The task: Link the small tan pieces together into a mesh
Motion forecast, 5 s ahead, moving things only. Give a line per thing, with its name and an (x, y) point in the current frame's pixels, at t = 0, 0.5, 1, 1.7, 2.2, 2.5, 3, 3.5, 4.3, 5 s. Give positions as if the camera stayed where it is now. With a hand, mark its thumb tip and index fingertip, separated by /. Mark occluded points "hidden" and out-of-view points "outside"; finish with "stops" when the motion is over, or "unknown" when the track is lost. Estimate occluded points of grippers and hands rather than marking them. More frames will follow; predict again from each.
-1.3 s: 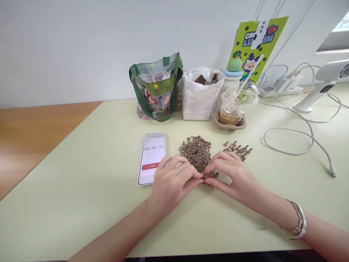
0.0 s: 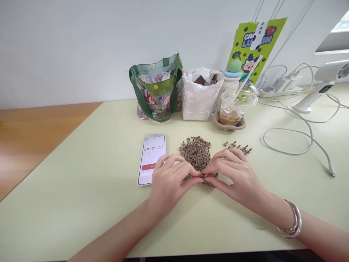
right hand: (206, 176)/(206, 176) (208, 176)/(208, 178) (207, 174)/(207, 175) (207, 176)/(208, 176) (208, 176)/(208, 176) (207, 174)/(207, 175) (210, 168)/(209, 168) (208, 176)/(205, 176) (208, 177)/(207, 175) (208, 177)/(208, 179)

